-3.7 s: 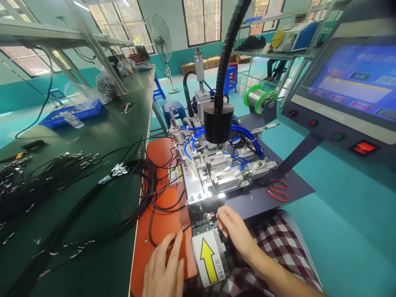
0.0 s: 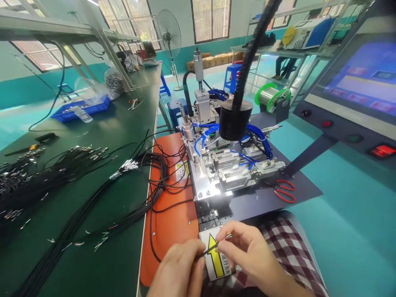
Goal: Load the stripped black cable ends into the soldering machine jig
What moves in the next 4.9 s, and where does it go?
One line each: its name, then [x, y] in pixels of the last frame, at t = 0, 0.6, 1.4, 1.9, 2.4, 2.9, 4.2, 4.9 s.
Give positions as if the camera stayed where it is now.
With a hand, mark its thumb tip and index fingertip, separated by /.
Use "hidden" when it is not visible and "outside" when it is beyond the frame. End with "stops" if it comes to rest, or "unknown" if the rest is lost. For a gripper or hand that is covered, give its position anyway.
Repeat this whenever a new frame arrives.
black cable with stripped end: [152, 239] [157, 232] [161, 231] [161, 229] [160, 230] [158, 233] [160, 232] [159, 230]
left hand: [209, 256]/[216, 244] [222, 240]/[222, 248] [223, 234]/[217, 244] [221, 233]/[225, 234] [217, 229]/[216, 242] [225, 235]/[222, 238] [216, 232]/[214, 242] [218, 229]/[212, 238]
right hand: [212, 246]/[214, 247] [230, 226]/[228, 234] [221, 230]/[224, 242] [221, 232]/[223, 244] [220, 232]/[227, 248] [224, 235]/[227, 241] [216, 238]/[222, 247] [214, 230]/[217, 236]

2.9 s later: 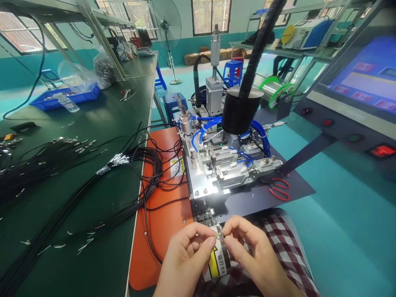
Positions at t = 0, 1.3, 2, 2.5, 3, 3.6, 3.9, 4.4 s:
left hand: [222, 237]/[218, 239] [212, 232]/[210, 243] [214, 230]/[208, 239] [214, 229]/[207, 239] [212, 230]/[208, 242] [214, 227]/[208, 239] [214, 227]/[210, 236] [211, 221]/[219, 226]
right hand: [221, 237]/[224, 242] [212, 239]/[218, 249] [210, 230]/[213, 236] [208, 228]/[213, 236] [212, 230]/[215, 241] [212, 227]/[212, 233] [214, 221]/[217, 234] [214, 214]/[220, 224]

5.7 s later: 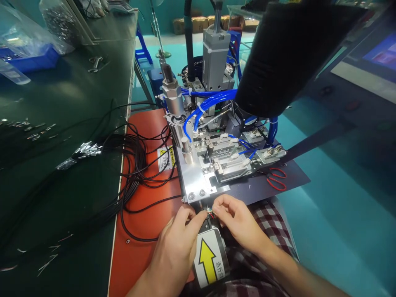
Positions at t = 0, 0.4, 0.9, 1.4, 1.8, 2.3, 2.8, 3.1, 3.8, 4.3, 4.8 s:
black cable with stripped end: [130, 235] [131, 235] [130, 235] [128, 237] [126, 239] [125, 239] [123, 244] stops
right hand: [212, 206]/[217, 215] [212, 206]/[216, 215] [214, 207]/[216, 216] [213, 207]/[214, 214] [211, 207]/[210, 211] [211, 205]/[214, 214] [215, 215]/[216, 224] [212, 208]/[217, 217] [210, 203]/[214, 214] stops

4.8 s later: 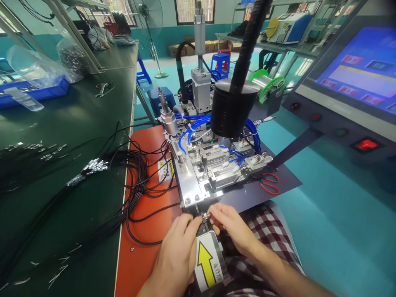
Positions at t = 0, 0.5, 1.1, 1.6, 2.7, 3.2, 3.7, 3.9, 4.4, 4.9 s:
black cable with stripped end: [134, 240] [136, 239] [136, 244] [136, 239] [158, 213] stops
black cable with stripped end: hidden hidden hidden hidden [112, 222] [125, 220] [155, 240] [151, 243] [144, 248] [146, 232]
left hand: [191, 234]/[203, 220] [192, 235]/[204, 220] [170, 254]/[183, 230] [164, 261]/[179, 231] [112, 226]/[120, 223] [131, 253]/[139, 241] [184, 281]/[195, 268] [174, 275]/[186, 260] [199, 258]/[210, 253] [207, 241]/[208, 250]
right hand: [208, 206]/[212, 219] [206, 204]/[211, 220] [206, 209]/[212, 221] [228, 207]/[224, 216] [248, 222]/[247, 229] [245, 233]/[245, 244] outside [198, 290]/[196, 288] [211, 242]/[210, 243] [214, 225]/[214, 234]

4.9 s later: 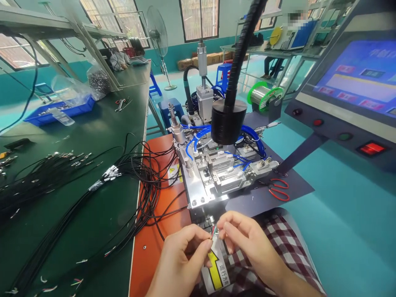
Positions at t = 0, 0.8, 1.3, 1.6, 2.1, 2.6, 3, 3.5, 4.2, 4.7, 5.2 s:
black cable with stripped end: [158, 229] [160, 227] [161, 225] [162, 223] stops
left hand: [212, 240]/[214, 249] [211, 240]/[210, 239] [207, 235]/[211, 229] [209, 234]/[211, 225] [207, 227]/[205, 241] [209, 229]/[205, 243] [209, 227]/[208, 238] [210, 231]/[209, 238] [210, 232]/[207, 235] [210, 231]/[209, 235] [208, 228]/[206, 236]
right hand: [218, 223]/[219, 233] [215, 231]/[217, 244] [212, 226]/[215, 235] [209, 231]/[214, 244] [210, 242]/[215, 255] [212, 231]/[215, 242] [211, 232]/[213, 242] [208, 229]/[212, 235] [211, 233]/[217, 241] [207, 234]/[212, 241] [207, 234]/[211, 243]

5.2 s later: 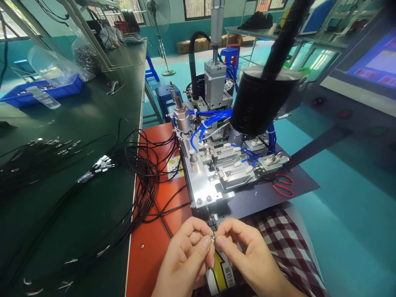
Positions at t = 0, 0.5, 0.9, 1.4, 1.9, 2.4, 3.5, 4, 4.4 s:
black cable with stripped end: [164, 223] [162, 224] [160, 228] [161, 228] [160, 226] [161, 227] [159, 227] [160, 235] [164, 226]
left hand: [215, 232]/[211, 238] [217, 242]/[211, 246] [221, 250]/[215, 250] [221, 253]/[215, 248] [223, 246]/[214, 251] [220, 243]/[213, 248] [217, 238]/[211, 246] [218, 250]/[219, 259] [215, 238]/[217, 240]
right hand: [213, 236]/[217, 246] [215, 240]/[219, 247] [214, 239]/[221, 247] [219, 237]/[226, 247] [219, 236]/[220, 244] [215, 241]/[219, 248] [217, 232]/[218, 240] [218, 237]/[224, 252] [223, 226]/[231, 237]

